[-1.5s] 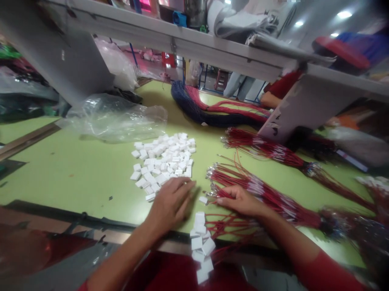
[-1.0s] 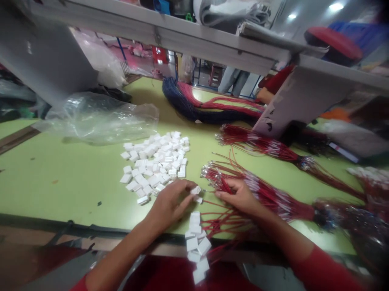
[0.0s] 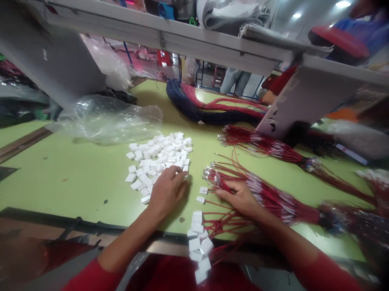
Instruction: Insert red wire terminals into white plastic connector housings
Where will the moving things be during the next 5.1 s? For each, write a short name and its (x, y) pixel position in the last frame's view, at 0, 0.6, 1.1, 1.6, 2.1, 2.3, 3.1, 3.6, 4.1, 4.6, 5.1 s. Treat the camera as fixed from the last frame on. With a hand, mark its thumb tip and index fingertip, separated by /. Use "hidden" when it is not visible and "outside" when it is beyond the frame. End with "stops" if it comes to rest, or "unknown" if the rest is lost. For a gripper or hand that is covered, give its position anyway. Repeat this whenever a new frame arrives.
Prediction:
white plastic connector housing: hidden hidden (200, 189) (200, 192) (200, 193) (200, 193) (204, 201) (203, 188) hidden hidden hidden
left hand: (185, 181)/(189, 176) (181, 182)/(189, 184) (201, 184)/(199, 188) (201, 186)/(201, 191) (202, 187)/(199, 195) (202, 188)/(199, 197) (204, 196)/(204, 204) (178, 178)/(178, 179) (198, 186)/(198, 186) (202, 190)/(200, 189) (191, 195)/(189, 188)
right hand: (216, 190)/(216, 195) (214, 194)/(215, 195) (216, 193)/(219, 196) (217, 195)/(224, 200) (217, 197)/(225, 201) (216, 197)/(222, 201) (212, 201)/(216, 204) (214, 193)/(215, 200) (216, 193)/(220, 198) (217, 197)/(220, 201) (214, 193)/(221, 199)

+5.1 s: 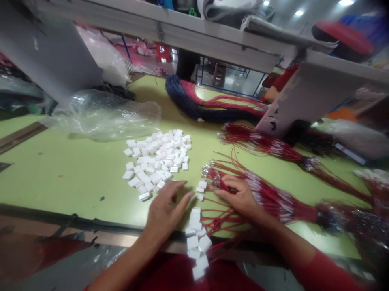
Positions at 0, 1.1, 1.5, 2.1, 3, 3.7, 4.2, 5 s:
white plastic connector housing: hidden (164, 195) (164, 195) (164, 195) (189, 193) (196, 198) (202, 201) hidden
left hand: (189, 193)/(188, 185) (204, 196)/(208, 190) (203, 192)/(206, 192) (210, 194)/(211, 196) (189, 190)/(188, 188) (196, 194)/(195, 196) (203, 200)/(198, 203) (171, 189)/(178, 186)
right hand: (213, 191)/(219, 197) (214, 190)/(215, 193) (215, 191)/(217, 191) (215, 195)/(215, 197) (211, 197)/(216, 200) (213, 198)/(218, 204) (213, 202)/(217, 208) (214, 204)/(221, 205)

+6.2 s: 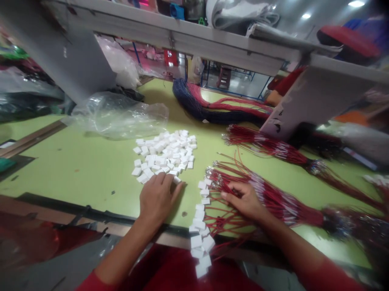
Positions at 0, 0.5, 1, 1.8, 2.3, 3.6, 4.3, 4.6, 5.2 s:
white plastic connector housing: hidden (189, 185) (207, 194) hidden hidden hidden hidden hidden hidden
white plastic connector housing: hidden hidden hidden hidden hidden (201, 192) (207, 202) (204, 199) hidden
white plastic connector housing: hidden hidden hidden hidden hidden hidden (175, 185) (184, 187) (199, 190)
left hand: (181, 181)/(174, 185) (186, 188)/(189, 185) (204, 197)/(210, 191) (155, 196)/(139, 172) (180, 181)/(181, 175) (197, 197)/(202, 190) (205, 206)/(212, 201) (180, 189)/(182, 182) (199, 190)/(200, 186)
right hand: (221, 194)/(226, 200) (220, 194)/(225, 201) (220, 199)/(223, 205) (218, 195)/(224, 206) (217, 194)/(221, 198) (216, 196)/(211, 197) (214, 202)/(216, 209) (216, 194)/(220, 204) (216, 196)/(223, 206)

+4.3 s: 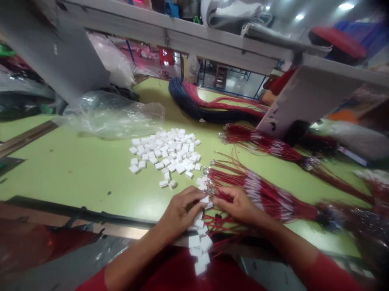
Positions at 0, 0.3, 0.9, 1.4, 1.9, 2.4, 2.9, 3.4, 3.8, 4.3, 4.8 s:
white plastic connector housing: (173, 184) (181, 185) (196, 188) (199, 193) (203, 198) hidden hidden hidden hidden hidden hidden
white plastic connector housing: (163, 184) (163, 184) (163, 184) (163, 184) (163, 184) (182, 186) (201, 188) (206, 198) hidden hidden hidden
left hand: (203, 203)/(210, 198) (178, 188)/(180, 181) (196, 188)/(197, 184) (200, 192)/(200, 192) (205, 199)/(205, 200) (168, 186)/(171, 182) (202, 187)/(200, 182) (209, 199)/(206, 197) (187, 176)/(190, 174) (198, 193)/(199, 188) (200, 198)/(201, 192)
right hand: (211, 200)/(214, 206) (213, 191)/(218, 202) (214, 193)/(220, 203) (212, 196)/(215, 199) (210, 201)/(215, 207) (214, 193)/(213, 197) (216, 195)/(218, 199) (214, 199)/(216, 207) (216, 189)/(217, 198) (215, 191)/(220, 206) (213, 195)/(221, 207)

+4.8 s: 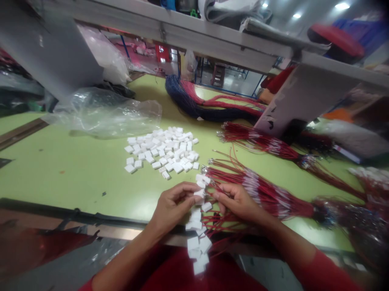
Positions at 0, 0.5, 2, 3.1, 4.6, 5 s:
left hand: (198, 197)/(200, 191) (188, 185)/(191, 177) (197, 196)/(200, 196) (176, 181)/(172, 179) (187, 179)/(194, 172) (187, 179)/(188, 177)
right hand: (212, 194)/(220, 206) (214, 189)/(213, 197) (211, 202)/(215, 210) (211, 197)/(213, 197) (216, 187)/(216, 190) (213, 192)/(213, 195)

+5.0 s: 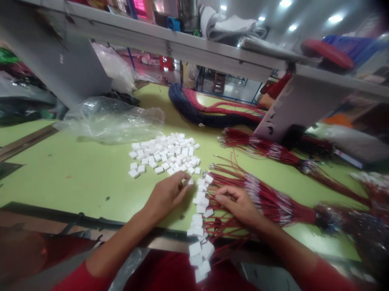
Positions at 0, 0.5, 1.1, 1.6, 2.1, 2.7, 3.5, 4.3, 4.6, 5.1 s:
bundle of red wires with metal terminals: (258, 194) (258, 194) (259, 195) (259, 202) stops
white plastic connector housing: (190, 182) (195, 198) (200, 207) hidden hidden hidden hidden hidden hidden hidden
white plastic connector housing: hidden (171, 190) (171, 190) (171, 190) (171, 190) (171, 190) (184, 190) (198, 193) stops
left hand: (189, 184)/(190, 182) (197, 201)/(199, 199) (206, 211)/(208, 204) (205, 211)/(215, 207) (195, 228)/(204, 227) (183, 221)/(190, 215) (185, 193)/(185, 187) (197, 194)/(200, 188) (199, 195)/(201, 192) (199, 197)/(201, 188)
right hand: (215, 197)/(214, 200) (211, 203)/(213, 209) (216, 197)/(216, 203) (223, 217)/(222, 224) (223, 197)/(221, 193) (221, 200)/(219, 198) (217, 186)/(216, 183) (214, 187)/(214, 193) (214, 190)/(213, 193) (211, 188)/(212, 185)

